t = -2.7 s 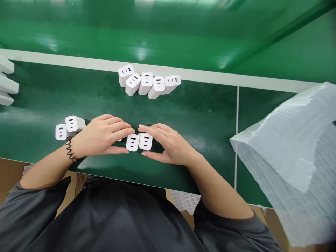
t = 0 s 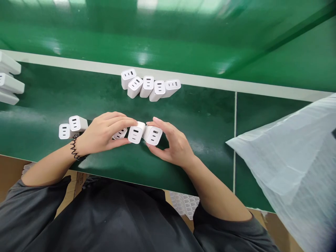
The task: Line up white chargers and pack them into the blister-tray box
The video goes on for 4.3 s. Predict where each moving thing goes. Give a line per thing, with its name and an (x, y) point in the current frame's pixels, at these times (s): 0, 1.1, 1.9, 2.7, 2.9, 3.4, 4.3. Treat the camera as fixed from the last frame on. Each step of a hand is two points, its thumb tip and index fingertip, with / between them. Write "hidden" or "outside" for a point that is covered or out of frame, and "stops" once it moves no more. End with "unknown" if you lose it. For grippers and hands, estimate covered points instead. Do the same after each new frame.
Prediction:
white charger: (65, 131) (65, 131) (67, 135) (69, 148) (70, 147) (78, 165) (81, 162)
white charger: (77, 123) (77, 123) (78, 128) (83, 140) (85, 140) (93, 160) (94, 159)
white charger: (120, 133) (118, 137) (98, 137) (94, 142) (95, 141) (101, 159) (106, 159)
white charger: (136, 133) (135, 137) (114, 138) (104, 145) (105, 146) (109, 163) (118, 159)
white charger: (153, 135) (166, 113) stops
left hand: (133, 141)/(137, 126) (133, 145)/(134, 127) (84, 140)/(81, 118) (89, 155)/(81, 127) (86, 153)/(83, 127) (96, 170)/(93, 147) (101, 167)/(99, 148)
right hand: (148, 141)/(153, 119) (135, 145)/(134, 127) (114, 143)/(108, 123) (97, 150)/(87, 131) (96, 148)/(86, 129) (102, 167)/(87, 146) (107, 165)/(103, 153)

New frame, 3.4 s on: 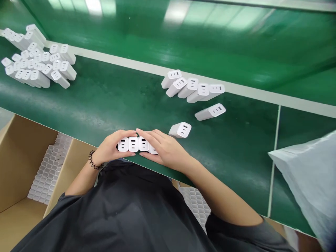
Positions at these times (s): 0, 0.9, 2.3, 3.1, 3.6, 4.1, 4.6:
white charger: (143, 143) (146, 146) (149, 142) (152, 139) (145, 144) stops
white charger: (153, 148) (160, 145) (163, 144) (165, 144) (160, 147) stops
left hand: (135, 154)/(136, 132) (139, 152)/(143, 134) stops
right hand: (141, 152)/(136, 129) (146, 151)/(146, 139) (149, 149)/(150, 135) (154, 149)/(153, 129) (148, 149)/(144, 137) stops

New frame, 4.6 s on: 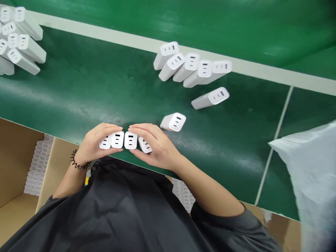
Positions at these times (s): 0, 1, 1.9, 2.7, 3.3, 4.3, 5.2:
white charger: (131, 140) (145, 141) (145, 141) (145, 141) (138, 142) (131, 143) (128, 144)
white charger: (145, 145) (184, 127) (196, 122) (209, 119) (198, 120) stops
white charger: (174, 122) (174, 122) (190, 110) (184, 108) stops
left hand: (123, 149)/(124, 129) (119, 145)/(121, 127) (120, 146)/(122, 129) (122, 147)/(123, 129) (122, 149)/(120, 126) (123, 150)/(125, 130) (129, 160)/(122, 122)
right hand: (132, 148)/(127, 131) (185, 134)/(190, 115) (188, 119)/(195, 102) (164, 137)/(169, 122) (142, 148)/(133, 133) (136, 145)/(128, 134) (136, 156)/(129, 124)

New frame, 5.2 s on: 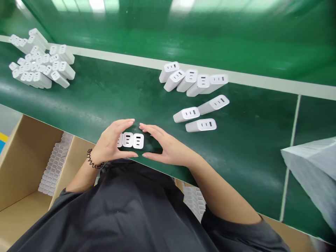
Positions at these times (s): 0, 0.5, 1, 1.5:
white charger: (120, 141) (130, 142) (143, 151) (149, 149)
white charger: (128, 139) (133, 141) (143, 139) (150, 138)
white charger: (138, 141) (138, 140) (144, 124) (152, 125)
left hand: (138, 157)/(134, 121) (142, 148)/(143, 132) (133, 112)/(148, 117) (149, 145)/(152, 130)
right hand: (144, 154)/(140, 125) (147, 152)/(140, 124) (150, 147)/(151, 131) (154, 142)/(152, 132)

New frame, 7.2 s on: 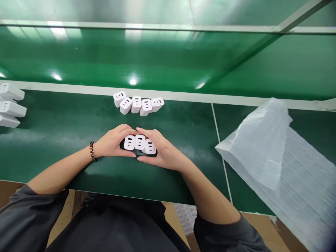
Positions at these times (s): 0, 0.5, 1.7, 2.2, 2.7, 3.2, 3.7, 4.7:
right hand: (139, 157)/(136, 130) (144, 153)/(138, 131) (141, 154)/(136, 132) (141, 154)/(136, 132) (141, 154)/(136, 132) (142, 161)/(138, 129) (146, 160)/(138, 136) (139, 163)/(135, 149)

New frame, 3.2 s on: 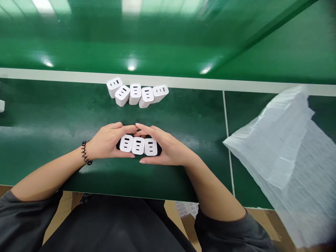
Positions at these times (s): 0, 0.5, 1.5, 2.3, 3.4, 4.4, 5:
white charger: (151, 147) (150, 145) (150, 145) (150, 146) (151, 129) (152, 127) (151, 126)
white charger: (138, 146) (138, 145) (138, 144) (138, 144) (139, 134) stops
white charger: (126, 143) (126, 143) (126, 143) (126, 143) (125, 135) (125, 135) (125, 132)
left hand: (136, 156)/(138, 130) (136, 155)/(133, 137) (136, 151)/(134, 136) (135, 152)/(134, 137) (128, 149)/(133, 129) (127, 143)/(132, 127) (127, 141)/(131, 125)
right hand: (140, 161)/(136, 125) (145, 159)/(135, 133) (137, 163)/(132, 149) (152, 149)/(147, 143) (149, 135)/(144, 133) (155, 135)/(154, 125) (154, 130)/(152, 116)

